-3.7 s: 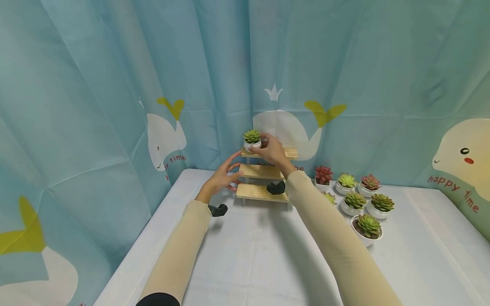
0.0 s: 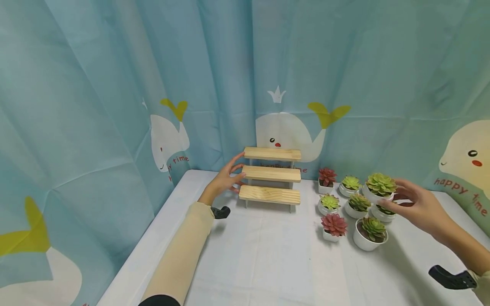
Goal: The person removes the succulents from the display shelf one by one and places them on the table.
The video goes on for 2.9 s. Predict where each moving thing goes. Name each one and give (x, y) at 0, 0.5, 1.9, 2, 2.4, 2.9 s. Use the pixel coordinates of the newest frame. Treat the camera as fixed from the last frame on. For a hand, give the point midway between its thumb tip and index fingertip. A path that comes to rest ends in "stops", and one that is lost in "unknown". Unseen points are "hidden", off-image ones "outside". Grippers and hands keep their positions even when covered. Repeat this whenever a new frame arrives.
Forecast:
green succulent in round white pot: (379, 189) (393, 201) (404, 232) stops
right hand: (386, 192) (395, 204) (411, 234) (410, 235) stops

